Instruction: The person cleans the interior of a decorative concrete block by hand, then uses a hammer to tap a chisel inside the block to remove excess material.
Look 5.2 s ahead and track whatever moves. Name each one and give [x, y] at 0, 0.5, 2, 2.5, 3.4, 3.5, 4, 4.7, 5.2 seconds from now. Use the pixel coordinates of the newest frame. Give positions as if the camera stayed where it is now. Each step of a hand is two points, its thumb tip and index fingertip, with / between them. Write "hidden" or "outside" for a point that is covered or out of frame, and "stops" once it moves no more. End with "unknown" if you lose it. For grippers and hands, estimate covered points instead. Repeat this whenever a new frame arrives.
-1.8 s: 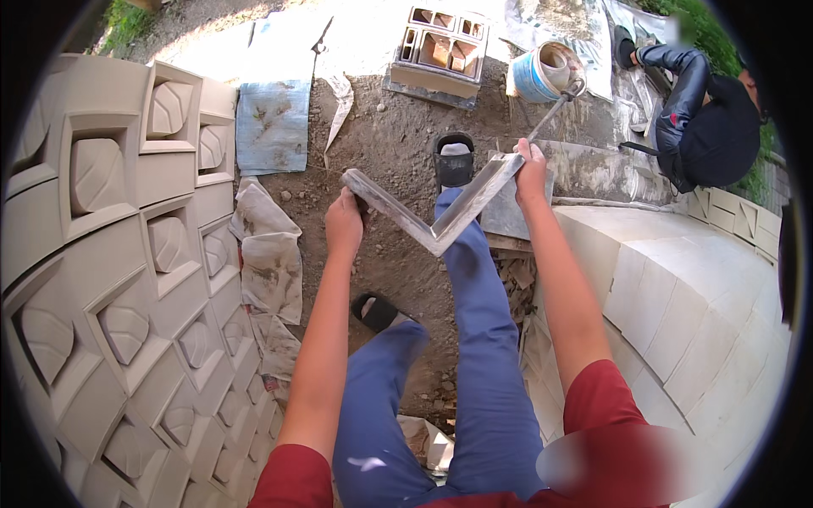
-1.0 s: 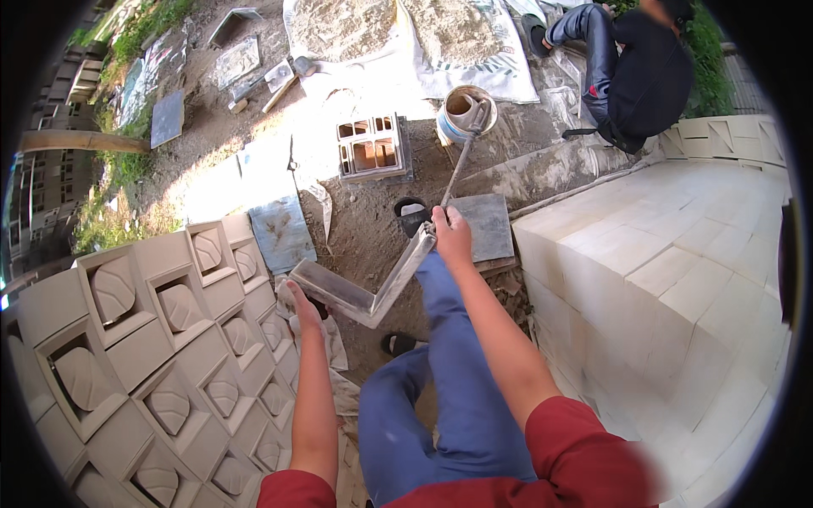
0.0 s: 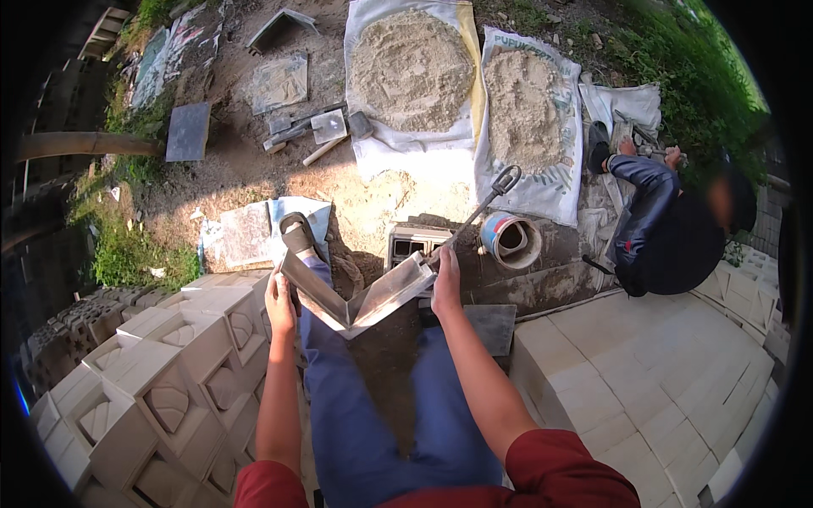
L-shaped metal mold frame with rod handle: [352, 317] [267, 255] [230, 26] [253, 26] [259, 15] stops
left hand: [279, 276]/[287, 267] [232, 215]/[233, 213] [223, 4]/[228, 17] [246, 4]/[249, 16] [242, 35]/[242, 39] [237, 40]/[236, 44] [271, 39]/[272, 40] [356, 179]/[355, 182] [376, 214]/[382, 210]
right hand: [446, 247]/[433, 252] [379, 213]/[381, 219] outside/[303, 0] outside/[313, 2] [303, 10]/[310, 11] [301, 21]/[307, 23] [313, 111]/[320, 115] [333, 264]/[337, 265] [349, 288]/[353, 289]

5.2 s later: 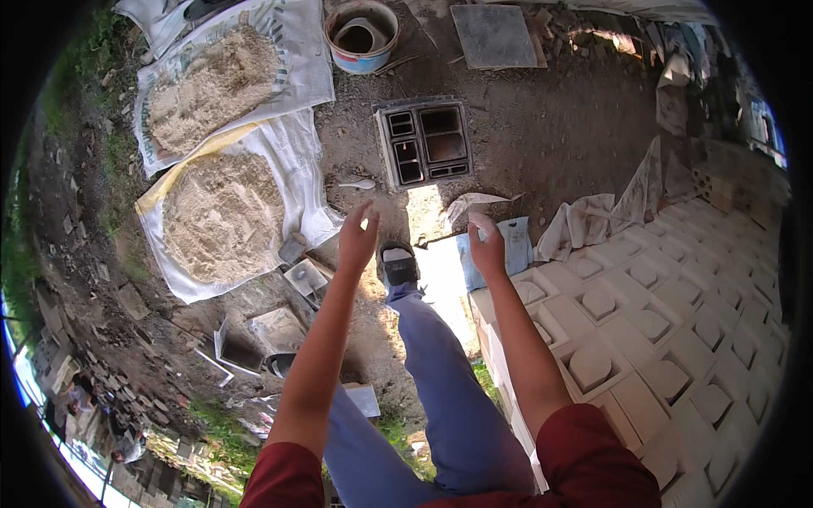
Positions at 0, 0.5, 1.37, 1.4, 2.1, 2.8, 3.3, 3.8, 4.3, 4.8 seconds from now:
left hand: [375, 213]/[370, 203] [395, 194]/[387, 178] [382, 218]/[379, 197] [383, 212]/[379, 192] [396, 165]/[399, 150] [382, 161]/[385, 146] [391, 160]/[388, 147] [393, 157]/[386, 152] stops
right hand: [472, 224]/[472, 216] [486, 204]/[489, 191] [483, 173]/[482, 158] [476, 170]/[475, 156] [423, 148]/[432, 145] [418, 145]/[435, 151] stops

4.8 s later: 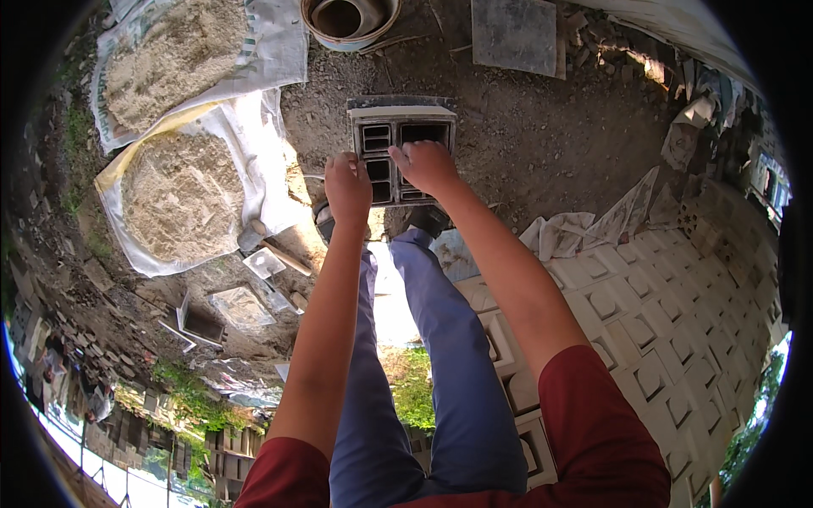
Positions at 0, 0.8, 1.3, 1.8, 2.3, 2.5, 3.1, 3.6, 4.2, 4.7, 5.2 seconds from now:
left hand: [361, 162]/[357, 160] [361, 162]/[356, 161] [361, 163]/[355, 160] [360, 163]/[355, 160] [362, 194]/[356, 182] [373, 200]/[363, 187] [404, 182]/[386, 184] [392, 170]/[384, 168] [393, 167]/[389, 162] [403, 177]/[391, 171] [426, 188]/[420, 182]
right hand: [391, 150]/[410, 163] [392, 150]/[411, 163] [392, 150]/[412, 164] [391, 150]/[411, 163] [427, 161]/[424, 151] [421, 156]/[417, 148] [386, 135]/[391, 126] [385, 127]/[390, 120] [387, 124]/[389, 118] [393, 123]/[393, 119] [420, 144]/[398, 124]

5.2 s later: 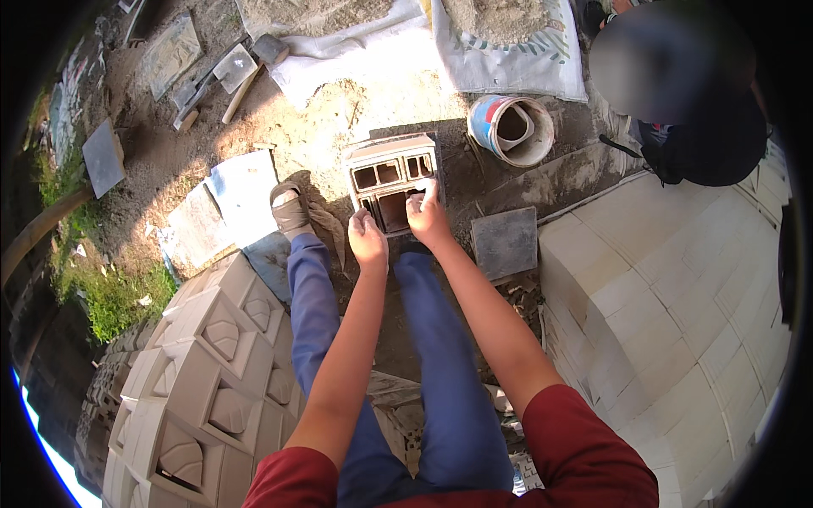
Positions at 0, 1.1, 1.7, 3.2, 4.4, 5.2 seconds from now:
left hand: [367, 215]/[365, 207] [379, 178]/[372, 171] [392, 189]/[375, 186] [383, 171]/[376, 173] [313, 186]/[323, 174] [347, 206]/[343, 168]
right hand: [409, 199]/[421, 177] [398, 196]/[421, 168] [419, 174]/[402, 205] [397, 171]/[392, 207] [405, 164]/[407, 197] [406, 172]/[408, 189]

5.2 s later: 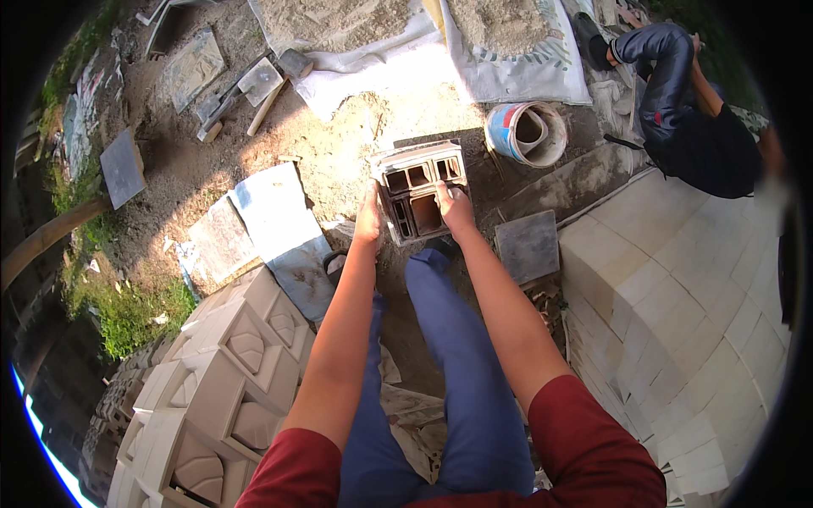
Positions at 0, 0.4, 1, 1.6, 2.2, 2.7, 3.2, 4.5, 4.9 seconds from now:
left hand: [383, 214]/[376, 180] [363, 182]/[362, 183] [383, 179]/[368, 168] [421, 199]/[410, 183] [421, 189]/[416, 181] [421, 194]/[422, 186] [416, 189]/[419, 183] [345, 259]/[342, 260] [343, 264]/[340, 265]
right hand: [438, 180]/[440, 198] [443, 195]/[447, 204] [433, 191]/[431, 207] [439, 181]/[428, 211] [441, 181]/[432, 212] [443, 179]/[432, 212] [444, 183]/[439, 210] [305, 179]/[313, 175] [304, 180]/[305, 169]

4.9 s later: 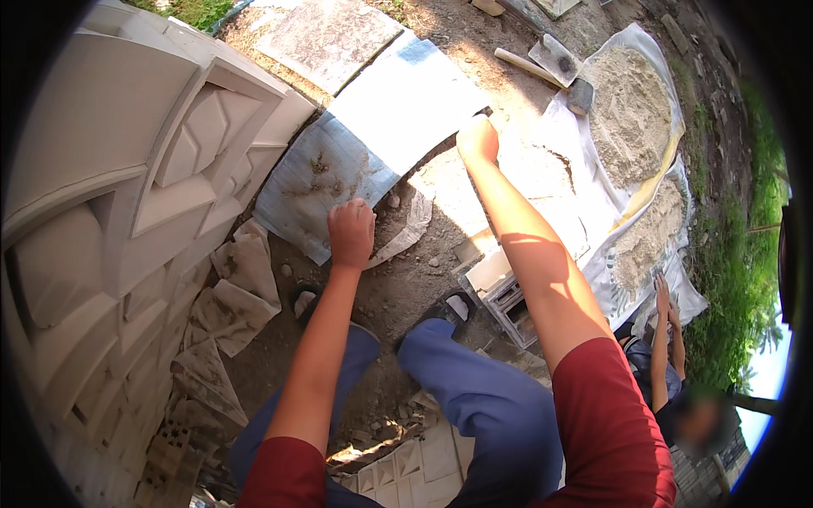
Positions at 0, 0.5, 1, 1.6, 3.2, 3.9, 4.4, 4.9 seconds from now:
light blue woven sack sheet: [371, 140] [365, 147] [399, 162] [406, 180] [416, 169] stops
concrete block with metal compartment mold insert: [508, 295] [508, 295] [508, 295] [508, 295] [508, 295] [508, 295] [523, 285] [523, 286]
left hand: [370, 213]/[366, 209] [315, 170]/[295, 145] [400, 269]/[396, 270] [421, 285]/[420, 282] [491, 220]/[491, 215] [499, 194]/[501, 195] [505, 210]/[515, 206] [501, 208]/[509, 204]
right hand: [461, 121]/[472, 118] [393, 109]/[372, 94] [493, 176]/[485, 173] [516, 183]/[521, 187] [569, 212]/[562, 206] [558, 304]/[536, 278] [549, 309]/[529, 282] unknown

